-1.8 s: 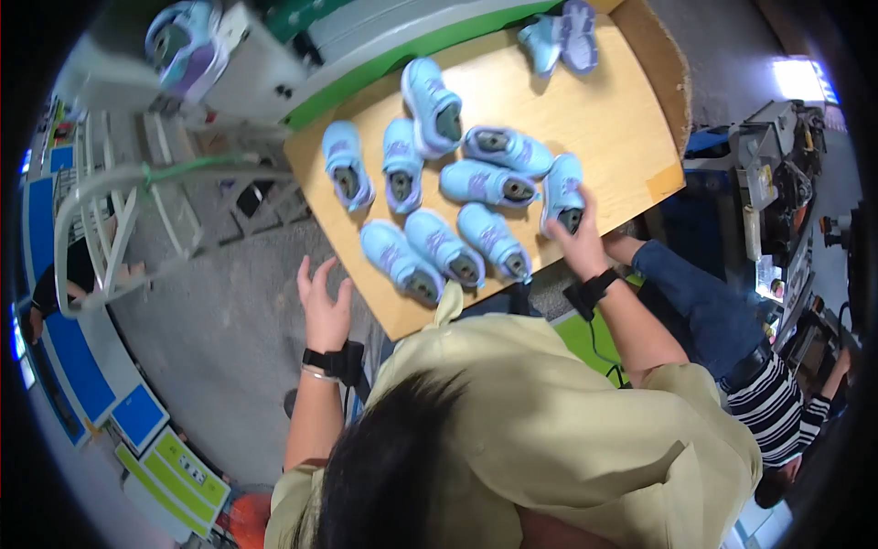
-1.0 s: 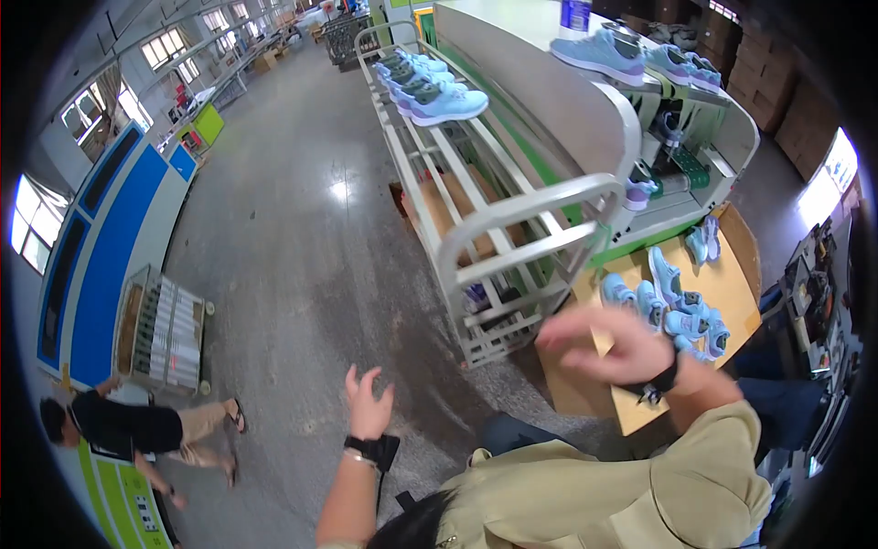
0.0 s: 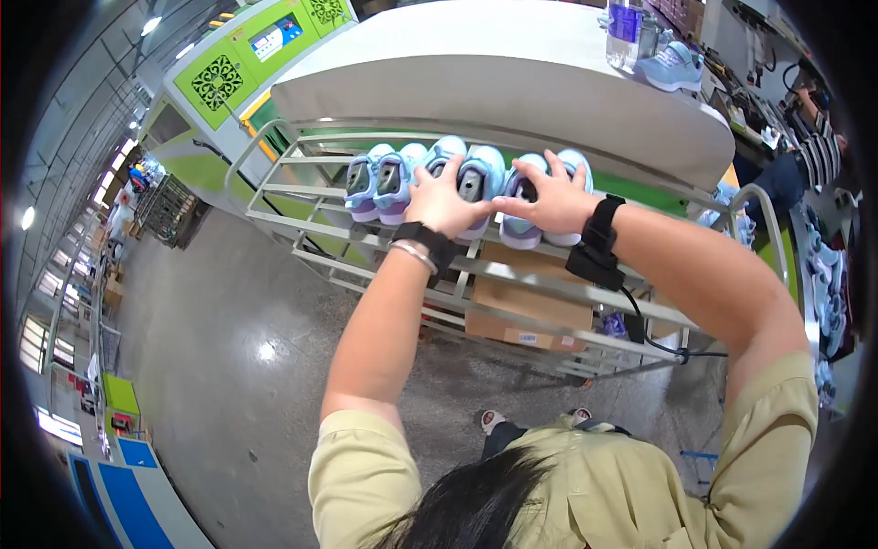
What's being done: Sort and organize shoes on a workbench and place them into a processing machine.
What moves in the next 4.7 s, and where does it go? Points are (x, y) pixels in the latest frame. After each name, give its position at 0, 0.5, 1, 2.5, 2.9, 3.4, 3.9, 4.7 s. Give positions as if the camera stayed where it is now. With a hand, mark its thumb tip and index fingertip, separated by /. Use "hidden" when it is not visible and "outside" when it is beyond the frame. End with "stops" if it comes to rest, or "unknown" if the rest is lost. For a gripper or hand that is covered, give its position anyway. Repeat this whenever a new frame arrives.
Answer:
pair of light blue sneakers: (545, 196) (544, 192) (390, 215) (270, 95) hidden hidden hidden hidden
pair of light blue sneakers: (461, 178) (440, 190) (207, 302) (257, 98) hidden hidden hidden hidden
pair of light blue sneakers: (383, 181) (383, 181) (383, 181) (383, 181) (383, 181) (391, 177) (325, 148) (181, 117)
left hand: (485, 209)/(452, 154) (463, 217)/(430, 166) (196, 345)/(215, 307) (263, 197)/(272, 194) (244, 218)/(255, 222) (226, 191)/(236, 185) (225, 167)/(235, 161) (242, 252)/(254, 251)
right hand: (497, 202)/(524, 162) (545, 195)/(563, 173) (421, 242)/(419, 183) (265, 100)/(280, 94) (207, 202)/(213, 191) (394, 216)/(436, 172) (325, 188)/(366, 164) (180, 111)/(185, 96)

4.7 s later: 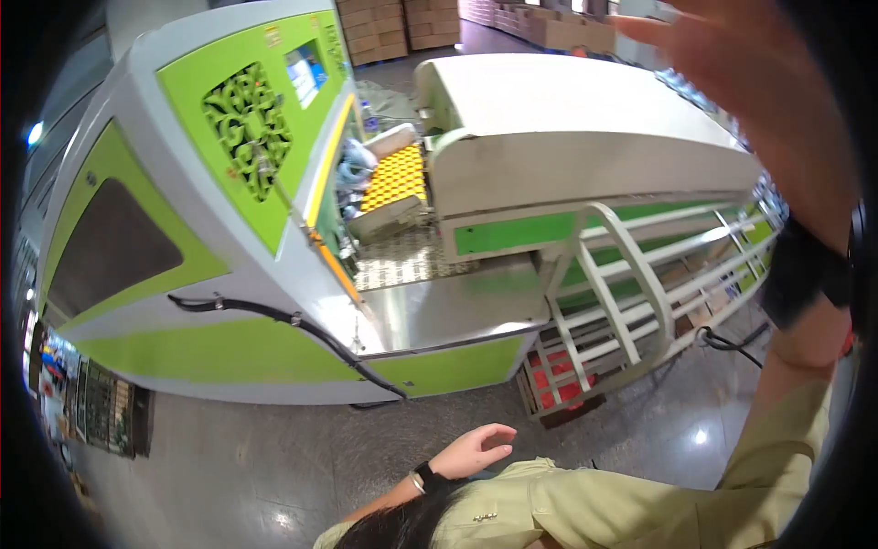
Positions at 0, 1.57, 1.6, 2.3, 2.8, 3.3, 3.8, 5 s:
small light blue sneaker: hidden (709, 191) (709, 191) (709, 191) (709, 191) (709, 191) (709, 191) (720, 177)
small light blue sneaker: hidden (692, 166) (692, 166) (692, 166) (692, 166) (665, 191) (672, 233) (672, 233)
small light blue sneaker: hidden (681, 156) (681, 156) (681, 156) (681, 156) (681, 156) (703, 148) (718, 148)
left hand: (512, 449)/(516, 434) (779, 309)/(775, 308) (778, 303)/(775, 303) (749, 226)/(743, 219) (725, 189)/(721, 189) (685, 183)/(677, 178) (714, 170)/(707, 174) (730, 170)/(723, 173)
right hand: (597, 129)/(569, 77) (786, 390)/(784, 392) (788, 381)/(786, 383) (750, 209)/(746, 208) (693, 169)/(684, 155) (691, 157)/(677, 145) (706, 159)/(699, 144) (720, 156)/(709, 142)

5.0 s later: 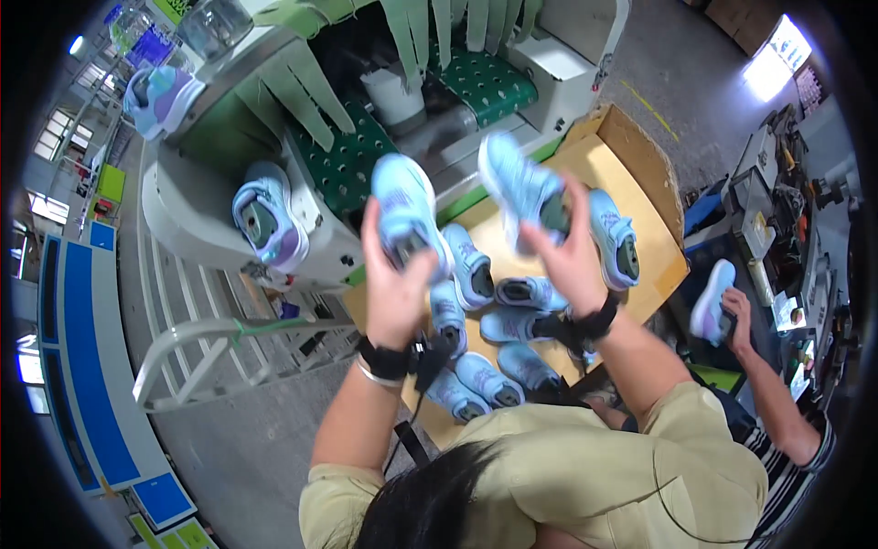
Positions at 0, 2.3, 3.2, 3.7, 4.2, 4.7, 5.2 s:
small light blue sneaker: (406, 215) (442, 251) (463, 254) stops
small light blue sneaker: (523, 189) (532, 241) (532, 241) (532, 241) (525, 225) (539, 218) (299, 391)
left hand: (432, 246)/(384, 200) (459, 253)/(433, 215) unknown
right hand: (524, 226)/(557, 170) (515, 204)/(521, 171) (586, 311)/(592, 293) (575, 222)/(575, 204) (530, 263)/(531, 237) (550, 255)/(564, 213) (528, 357)/(522, 322)

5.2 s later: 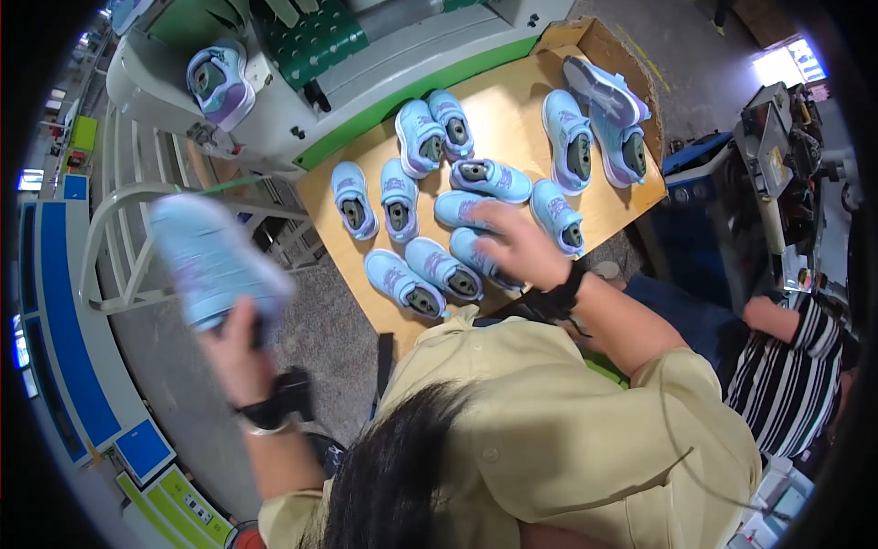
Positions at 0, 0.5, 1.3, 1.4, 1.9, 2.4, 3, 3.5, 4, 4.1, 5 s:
small light blue sneaker: (418, 136) (418, 136) (418, 136) (418, 136) (408, 134) (349, 57) (316, 15) outside outside outside hidden
small light blue sneaker: (491, 178) (491, 178) (491, 178) (491, 178) (491, 178) (491, 178) (475, 173) (446, 140) (312, 26) (323, 15) outside
small light blue sneaker: (464, 210) (464, 210) (464, 210) (464, 210) (464, 210) (464, 210) (464, 210) (469, 206) outside outside hidden
small light blue sneaker: (557, 215) (565, 219) (552, 218) (552, 218) (552, 218) (552, 218) (552, 218) (552, 218) (552, 218) (552, 218) (482, 259)
small light blue sneaker: (480, 255) (480, 255) (480, 255) (480, 255) (480, 255) (480, 255) (480, 255) (480, 255) (480, 255) (480, 255) (435, 194)
small light blue sneaker: (450, 124) (450, 124) (450, 124) (450, 124) (450, 124) (462, 48) hidden hidden outside outside hidden
small light blue sneaker: (217, 264) (81, 179) (117, 195) stops
left hand: (242, 300)/(200, 273) (79, 208)/(73, 173) unknown
right hand: (483, 252)/(474, 211) (569, 245)/(588, 213) (641, 70)/(654, 73) (598, 62)/(603, 56) (555, 163)/(572, 128) (473, 69)/(484, 33) (489, 201)/(472, 166) (488, 230)/(481, 191) outside outside (480, 278)/(491, 210)

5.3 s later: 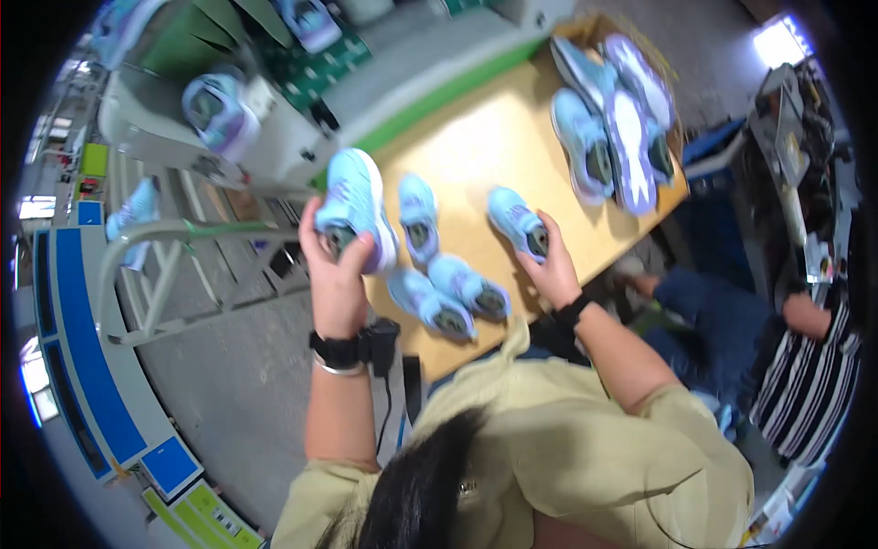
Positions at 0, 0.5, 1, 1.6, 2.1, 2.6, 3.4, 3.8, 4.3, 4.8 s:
small light blue sneaker: (374, 222) (374, 222) (374, 222) (374, 222) (374, 222) (374, 222) (374, 222) (374, 222) (371, 212) (361, 143)
small light blue sneaker: (417, 217) (417, 217) (417, 217) (417, 217) (417, 217) (417, 217) (417, 217) (417, 217) (417, 217) (431, 75)
small light blue sneaker: (519, 224) outside outside outside outside outside outside hidden hidden hidden
small light blue sneaker: (431, 305) (431, 305) (431, 305) (431, 305) (431, 305) (423, 312) (94, 181) (126, 188) stops
small light blue sneaker: (468, 285) (468, 285) (468, 285) (468, 285) (468, 285) (468, 285) (481, 293) (463, 283) (484, 254) (494, 268)
small light blue sneaker: (355, 206) (337, 45) (322, 36) (303, 26) (303, 26) (303, 26) (303, 26) hidden hidden hidden
large light blue sneaker: hidden hidden hidden (677, 134) (652, 155) (586, 196) (575, 192) stops
left hand: (365, 235)/(321, 200) (368, 60)/(317, 45) (359, 23)/(302, 29) (461, 323)/(433, 279) (485, 307)/(459, 280) (442, 330)/(411, 299) (91, 202)/(85, 170) unknown
right hand: (522, 253)/(539, 212) outside outside (720, 158)/(726, 160) (648, 156)/(653, 145) (611, 192)/(606, 191) (496, 327)/(493, 274) (479, 312)/(476, 267) (488, 282)/(489, 241) (464, 107)/(473, 63)

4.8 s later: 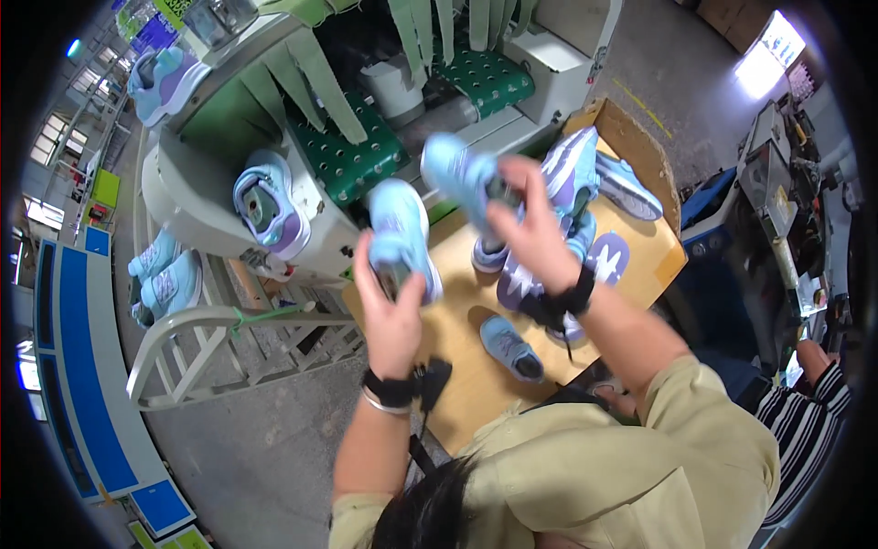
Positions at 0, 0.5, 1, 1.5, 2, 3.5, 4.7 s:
small light blue sneaker: (402, 240) (363, 157) (334, 95) (334, 95) hidden hidden hidden
small light blue sneaker: (510, 347) (510, 347) (486, 346) (406, 297) (406, 297) (406, 297) (552, 332)
large light blue sneaker: (523, 274) (523, 274) (523, 274) (558, 258) (490, 364) (487, 391) hidden
large light blue sneaker: (598, 268) (598, 268) (606, 306) (549, 361) (563, 355) (521, 353) hidden
left hand: (418, 277)/(369, 234) (446, 215)/(400, 174) (486, 355)/(477, 330) (533, 275)/(504, 232) (462, 358)/(481, 357) (485, 306)/(470, 284) (531, 324)/(538, 298)
right hand: (494, 208)/(503, 166) (543, 141)/(538, 110) (605, 316)/(645, 289) (541, 422)/(566, 378) (575, 376)/(581, 343) (592, 380)/(614, 343) outside

